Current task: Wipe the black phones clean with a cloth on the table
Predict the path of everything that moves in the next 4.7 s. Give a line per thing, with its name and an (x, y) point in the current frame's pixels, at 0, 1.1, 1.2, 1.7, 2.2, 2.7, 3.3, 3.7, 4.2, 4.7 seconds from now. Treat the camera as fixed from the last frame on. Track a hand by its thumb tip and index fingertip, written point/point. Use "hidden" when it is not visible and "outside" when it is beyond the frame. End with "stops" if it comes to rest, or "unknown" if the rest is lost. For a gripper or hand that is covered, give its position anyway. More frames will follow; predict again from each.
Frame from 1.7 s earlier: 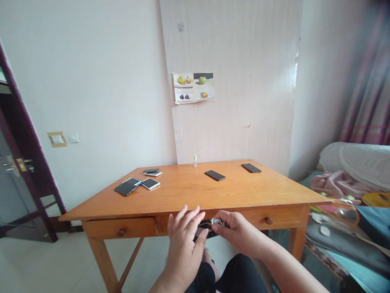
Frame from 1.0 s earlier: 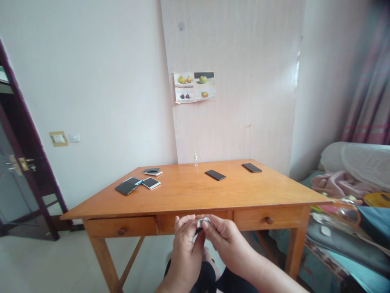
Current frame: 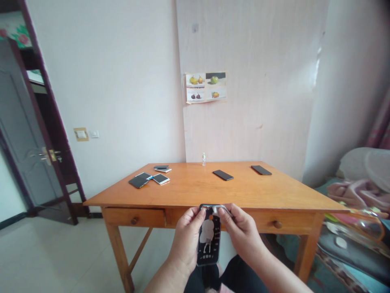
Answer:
black phone case with cartoon print: (209, 235) (202, 237) (201, 238) (199, 240) (197, 241) (200, 238) (198, 235) (202, 235) stops
small white cloth: (219, 210) (201, 227) (203, 226) (202, 222) (203, 230) (219, 216) (207, 225) (210, 219) (209, 221) (212, 218)
left hand: (206, 211)/(208, 210) (195, 211)/(197, 209) (195, 212)/(197, 209) (190, 213)/(192, 209) (188, 211)/(189, 208) (193, 211)/(193, 209) (192, 210)/(191, 209) (194, 210)/(193, 209) (192, 208)/(191, 207) (192, 207)/(193, 205)
right hand: (223, 212)/(221, 217) (204, 215)/(207, 209) (205, 212)/(207, 212) (204, 206)/(204, 214) (203, 211)/(201, 214) (223, 204)/(222, 205) (209, 224)/(211, 225) (208, 216)/(206, 220) (207, 221)/(206, 219) (211, 215)/(209, 222)

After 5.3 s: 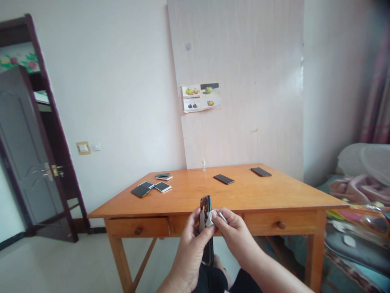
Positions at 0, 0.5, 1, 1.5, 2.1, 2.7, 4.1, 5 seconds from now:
black phone case with cartoon print: (207, 230) (208, 238) (217, 224) (215, 222) (219, 229) (222, 225) (206, 188) (209, 187)
small white cloth: (212, 217) (223, 209) (236, 203) (214, 234) (217, 221) (231, 200) (228, 189) (211, 178)
left hand: (212, 225)/(204, 210) (199, 219)/(218, 223) (211, 239)/(211, 243) (212, 239)/(213, 241) (217, 243)/(218, 243) (216, 238)/(216, 240) (206, 189)/(198, 190) (209, 179)/(210, 181)
right hand: (216, 213)/(212, 222) (223, 205)/(219, 203) (234, 200)/(235, 199) (219, 231)/(214, 228) (218, 222)/(223, 189) (235, 197)/(233, 196) (227, 186)/(227, 189) (212, 174)/(213, 177)

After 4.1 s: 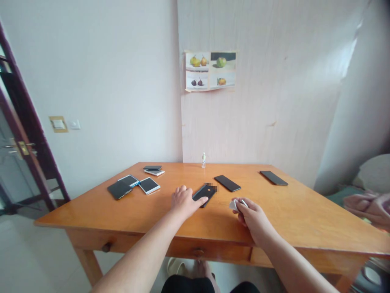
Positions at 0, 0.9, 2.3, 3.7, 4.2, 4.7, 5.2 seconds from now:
small white cloth: (236, 205) (212, 183) (215, 181) (205, 194) (210, 192) (210, 192) (214, 192)
left hand: (204, 198)/(193, 197) (208, 182)/(209, 185) (213, 204)/(206, 185) (207, 208)/(201, 191) stops
right hand: (235, 201)/(233, 203) (213, 177)/(214, 180) (217, 179)/(217, 186) (207, 192)/(206, 196) (212, 190)/(211, 193) (211, 191)/(211, 194) (214, 191)/(216, 195)

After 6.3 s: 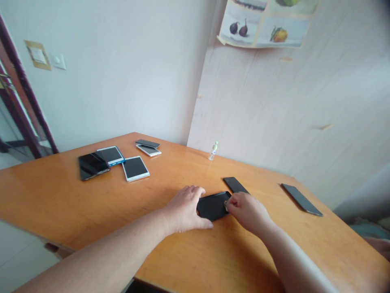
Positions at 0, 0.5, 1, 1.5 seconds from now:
small white cloth: (227, 206) (225, 203) (225, 197) (227, 193)
right hand: (232, 205)/(232, 211) (228, 206)/(223, 206) (228, 202)/(221, 202) (225, 201)/(219, 199)

